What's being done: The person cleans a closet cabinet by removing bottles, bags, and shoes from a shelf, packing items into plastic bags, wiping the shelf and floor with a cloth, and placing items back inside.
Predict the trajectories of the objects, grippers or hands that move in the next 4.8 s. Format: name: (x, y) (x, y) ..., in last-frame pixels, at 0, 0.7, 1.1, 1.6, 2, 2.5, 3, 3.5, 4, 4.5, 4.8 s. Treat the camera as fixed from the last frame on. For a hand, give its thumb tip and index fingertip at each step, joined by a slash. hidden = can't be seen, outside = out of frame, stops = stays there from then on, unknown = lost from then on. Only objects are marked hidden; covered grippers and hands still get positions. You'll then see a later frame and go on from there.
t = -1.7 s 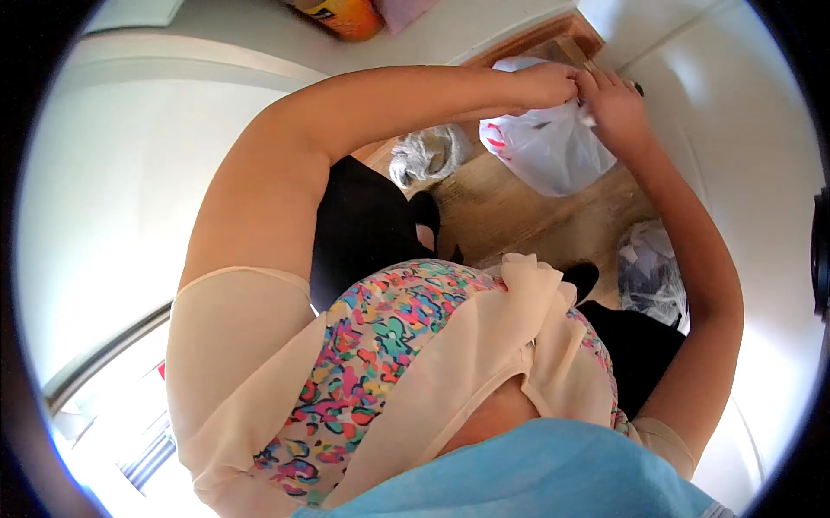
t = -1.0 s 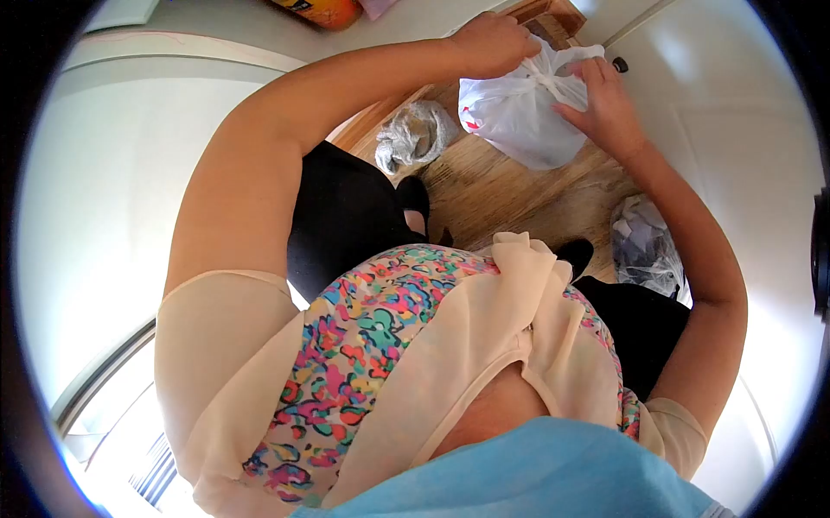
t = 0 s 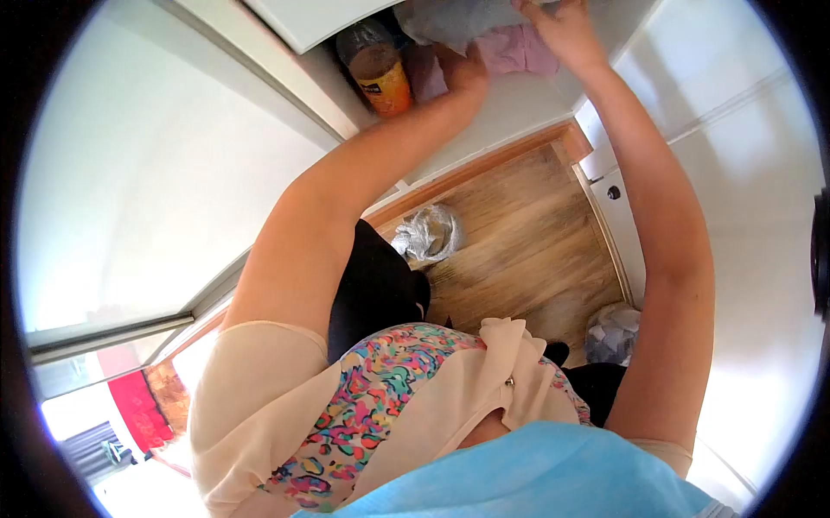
white plastic bag with red print: (460, 18) (475, 4) stops
translucent plastic bag of dark clothes: (612, 334) (612, 334) (631, 342) (596, 274) (551, 209) (563, 218) (559, 247) (548, 253) (561, 222) (553, 252) (538, 261)
left hand: (479, 46)/(444, 43) (496, 108)/(485, 96) (538, 146)/(535, 134) (628, 258)/(631, 251) (545, 133)/(540, 149) (541, 132)/(545, 144) (610, 203)/(603, 215) (595, 225)/(578, 227) (586, 168)/(599, 166) (602, 217)/(599, 226) (611, 221)/(610, 233)
right hand: outside (658, 390)/(677, 378) (670, 364)/(665, 358) (646, 244)/(641, 254) (648, 232)/(652, 223) (685, 247)/(661, 238) (628, 230)/(633, 186) (611, 240)/(616, 224) (628, 249)/(633, 250) (619, 233)/(609, 200) (604, 231)/(588, 230)

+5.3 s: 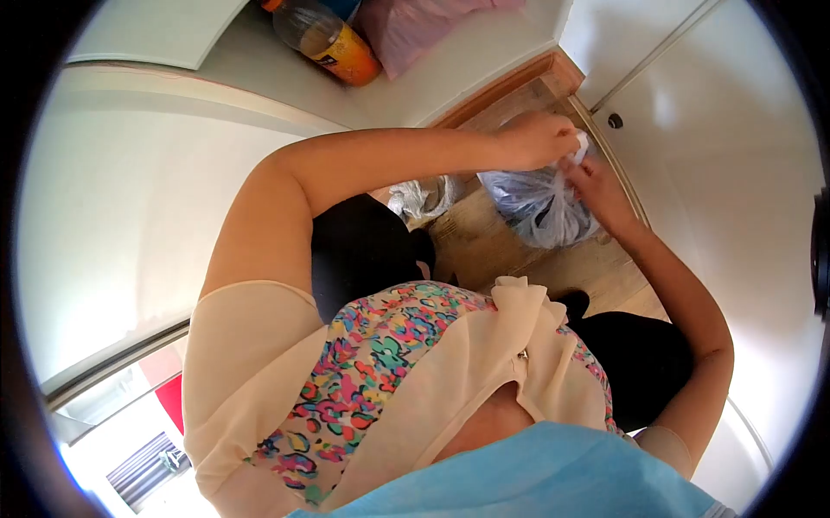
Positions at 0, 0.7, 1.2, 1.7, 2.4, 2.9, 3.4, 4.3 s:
translucent plastic bag of dark clothes: (542, 201) (553, 197) (569, 211) (543, 207) (539, 211) (540, 197) (538, 200) (544, 107)
plastic bottle with orange label: (324, 41) (324, 41) (324, 41) (324, 41) (324, 41) (324, 41) (338, 52) (348, 65)
left hand: (574, 147)/(568, 147) (550, 184)/(553, 165) (562, 181)/(570, 171) (556, 164)/(565, 167) (538, 178)/(553, 168) (468, 45)/(463, 35) outside/(279, 12) (306, 36)/(282, 32)
right hand: (562, 170)/(562, 175) (560, 191)/(562, 184) (567, 171)/(572, 152) (571, 169)/(564, 153) (575, 200)/(568, 191) (563, 233)/(570, 166) (579, 228)/(582, 173) (637, 110)/(628, 102)

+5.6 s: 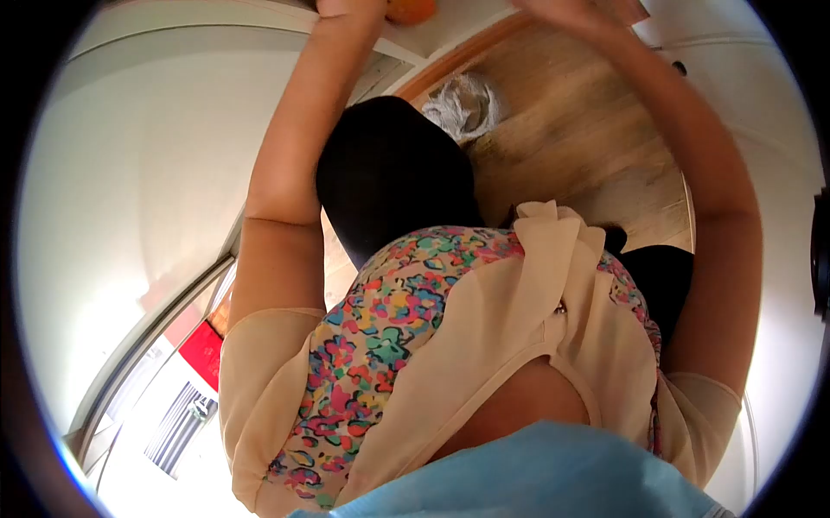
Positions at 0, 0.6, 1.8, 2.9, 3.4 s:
crumpled gray cloth: (460, 107) (528, 80) (596, 18) (623, 33) (610, 182)

